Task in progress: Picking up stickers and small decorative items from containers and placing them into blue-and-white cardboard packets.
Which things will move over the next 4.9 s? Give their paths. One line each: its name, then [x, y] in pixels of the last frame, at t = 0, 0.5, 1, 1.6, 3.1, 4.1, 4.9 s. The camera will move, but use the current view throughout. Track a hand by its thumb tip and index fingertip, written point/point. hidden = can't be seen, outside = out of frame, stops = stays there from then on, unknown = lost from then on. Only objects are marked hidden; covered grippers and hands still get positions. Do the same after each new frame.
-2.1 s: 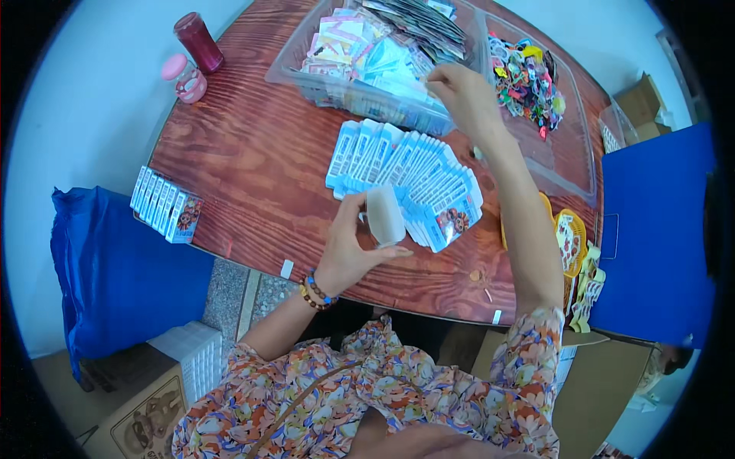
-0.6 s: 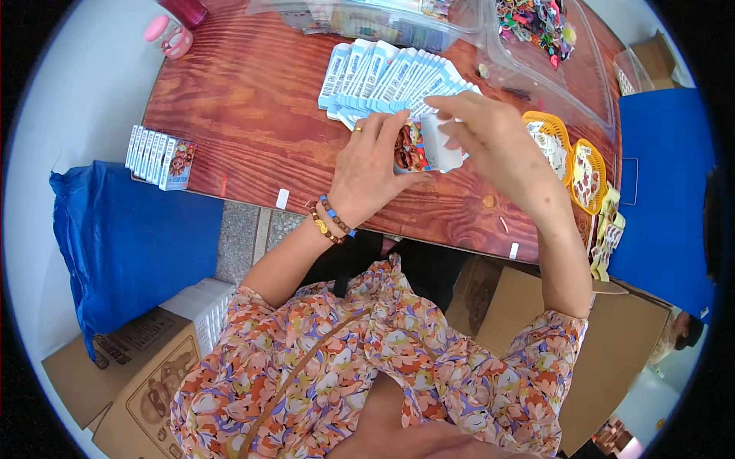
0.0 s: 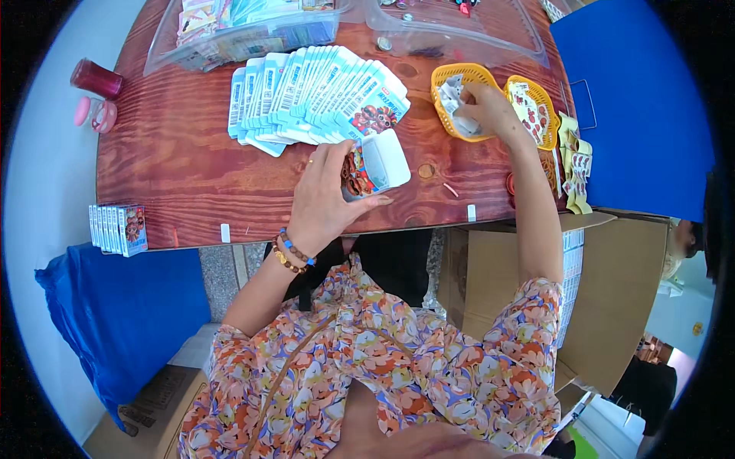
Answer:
blue-and-white cardboard packet: [370, 168] [378, 151] [390, 139] [402, 168] [389, 184] [383, 172] [383, 169]
pale teal card: hidden hidden hidden [402, 168] [391, 185] [382, 170] [382, 169]
left hand: [384, 201]/[353, 144] [389, 183]/[359, 126] [393, 167]/[373, 111] [399, 194]/[387, 124] [393, 208]/[385, 141] [392, 195]/[376, 128] [390, 196]/[376, 128]
right hand: [463, 108]/[467, 101] [476, 105]/[476, 107] [411, 140]/[413, 139] [426, 13]/[427, 14] [446, 54]/[441, 52] [413, 23]/[417, 22] [395, 52]/[391, 50]

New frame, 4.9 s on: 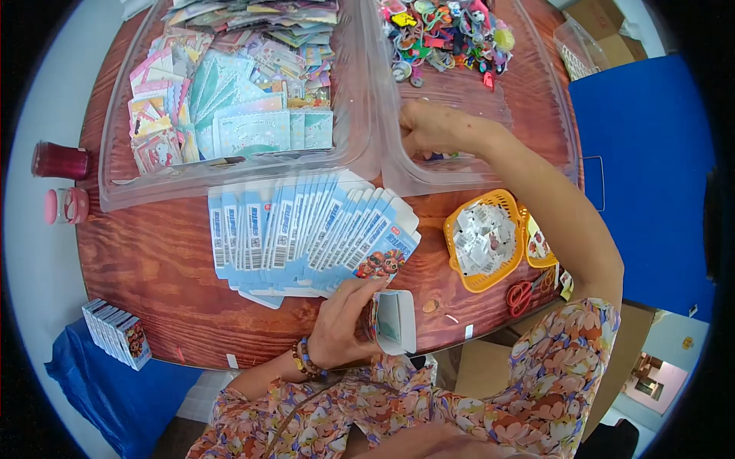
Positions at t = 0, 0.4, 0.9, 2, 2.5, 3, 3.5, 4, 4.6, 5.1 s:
blue-and-white cardboard packet: [389, 321] [386, 315] [392, 297] [403, 321] [407, 332] [421, 326] [423, 318] [418, 310] stops
pale teal card: [388, 321] [384, 316] [391, 300] [403, 322] [404, 333] [418, 326] hidden hidden hidden hidden
pale yellow sticker: hidden hidden hidden hidden hidden [544, 201] [550, 225] [428, 322] hidden hidden
left hand: [394, 341]/[383, 280] [394, 337]/[380, 274] [396, 330]/[374, 272] [407, 342]/[390, 298] [410, 347]/[404, 306] [431, 341]/[411, 301] [429, 331]/[405, 299] [415, 323]/[399, 294] [413, 332]/[390, 295] [416, 333]/[396, 294]
right hand: [407, 155]/[402, 149] [406, 159]/[399, 162] [428, 118]/[420, 118] [469, 238]/[475, 221] [537, 201]/[542, 201] [536, 198]/[536, 194] [555, 226]/[555, 214] [446, 324]/[441, 318] [481, 197]/[485, 187] [498, 208]/[492, 204]

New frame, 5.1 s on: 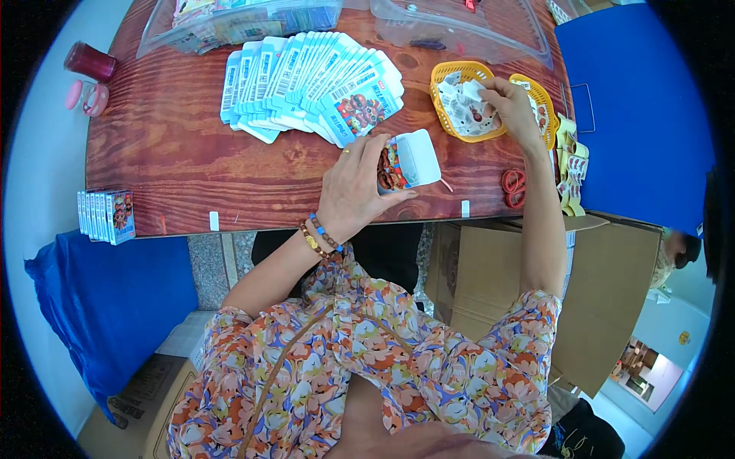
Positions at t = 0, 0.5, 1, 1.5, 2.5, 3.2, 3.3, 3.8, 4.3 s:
blue-and-white cardboard packet: [403, 162] [402, 163] [404, 164] [401, 164] [409, 153] [382, 142] [377, 157] [360, 184] [362, 196]
small white sticker: [474, 91] [472, 91] [481, 106] [479, 103] [416, 134] hidden hidden hidden hidden
left hand: [408, 194]/[385, 137] [406, 195]/[385, 138] [407, 197]/[388, 140] [406, 196]/[386, 140] [412, 181]/[390, 128] [399, 166]/[358, 113] [375, 162]/[353, 115] [355, 176]/[352, 147] [359, 191]/[356, 159]
right hand: [482, 92]/[476, 91] [479, 90]/[475, 98] [477, 96]/[474, 98] [473, 98]/[475, 101] [426, 134]/[429, 132] [398, 146]/[409, 121] [401, 151]/[403, 125] [389, 166]/[385, 149] [395, 165]/[382, 151]

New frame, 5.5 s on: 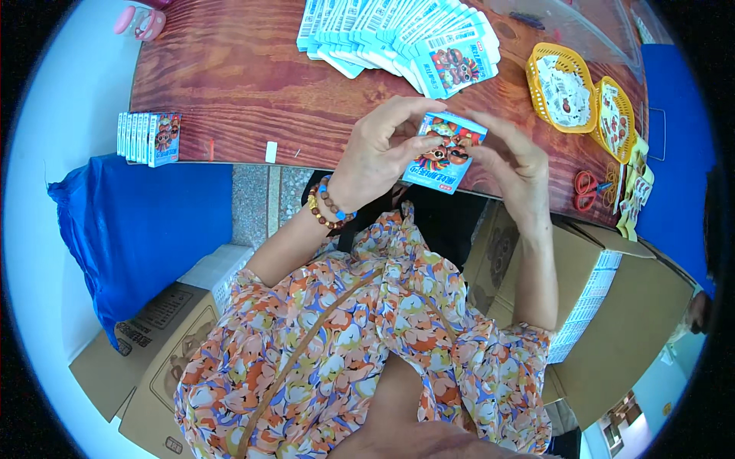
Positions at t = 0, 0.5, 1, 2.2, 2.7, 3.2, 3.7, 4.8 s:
blue-and-white cardboard packet: [443, 151] [360, 121] [173, 131] stops
blue-and-white cardboard packet: [456, 64] [456, 64] [444, 61] [436, 106] [438, 105] [433, 87] [440, 103] [445, 149]
left hand: [436, 141]/[441, 109] [341, 124]/[341, 88] [172, 132]/[154, 117] [426, 127]/[409, 79] [427, 141]/[419, 65] [433, 120]/[409, 67] [442, 110]/[427, 72] [428, 155]/[441, 107]
right hand: [472, 154]/[469, 120] [464, 136]/[453, 112] [448, 100]/[452, 70] [454, 103]/[468, 94] [445, 118]/[450, 111] [484, 90]/[493, 73] [459, 102]/[485, 70] [489, 104]/[478, 96]

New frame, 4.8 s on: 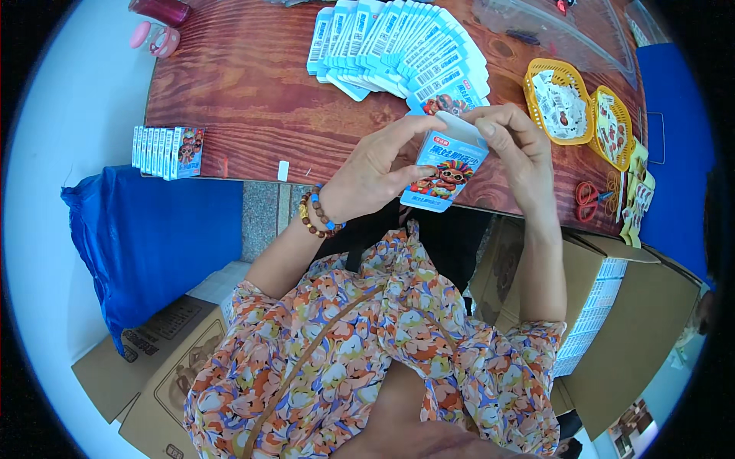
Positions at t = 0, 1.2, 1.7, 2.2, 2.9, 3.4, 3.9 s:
blue-and-white cardboard packet: [446, 168] [438, 175] [473, 124] [393, 86] [337, 32] [355, 24] [422, 40]
pale teal card: hidden hidden hidden outside outside outside [440, 18]
left hand: [431, 174]/[443, 128] [428, 174]/[441, 128] [397, 116]/[386, 74] [404, 112]/[370, 50] [359, 60]/[312, 22] [366, 56]/[322, 8] [417, 78]/[402, 9]
right hand: [486, 124]/[476, 117] [468, 164]/[463, 139] [495, 100]/[482, 90] [420, 68]/[410, 71] outside outside [448, 7]/[436, 1]

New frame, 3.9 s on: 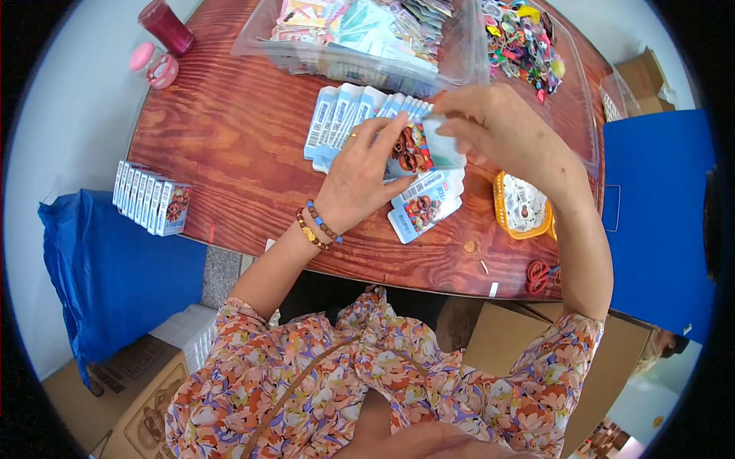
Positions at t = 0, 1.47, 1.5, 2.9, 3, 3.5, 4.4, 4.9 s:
blue-and-white cardboard packet: [418, 148] hidden hidden [430, 164] [429, 163] [431, 165] [451, 178] [449, 209]
pale teal card: [443, 142] hidden hidden [442, 159] [442, 159] [444, 161] hidden hidden
yellow and purple plastic trinkets: hidden hidden hidden [510, 94] [510, 94] [517, 98] [511, 166] [473, 196]
right hand: [451, 128]/[441, 116] [525, 94]/[519, 70] [529, 101]/[523, 77] [526, 95]/[526, 94] [507, 93]/[509, 87] [523, 95]/[518, 91] [520, 154]/[513, 152] [485, 200]/[482, 184]

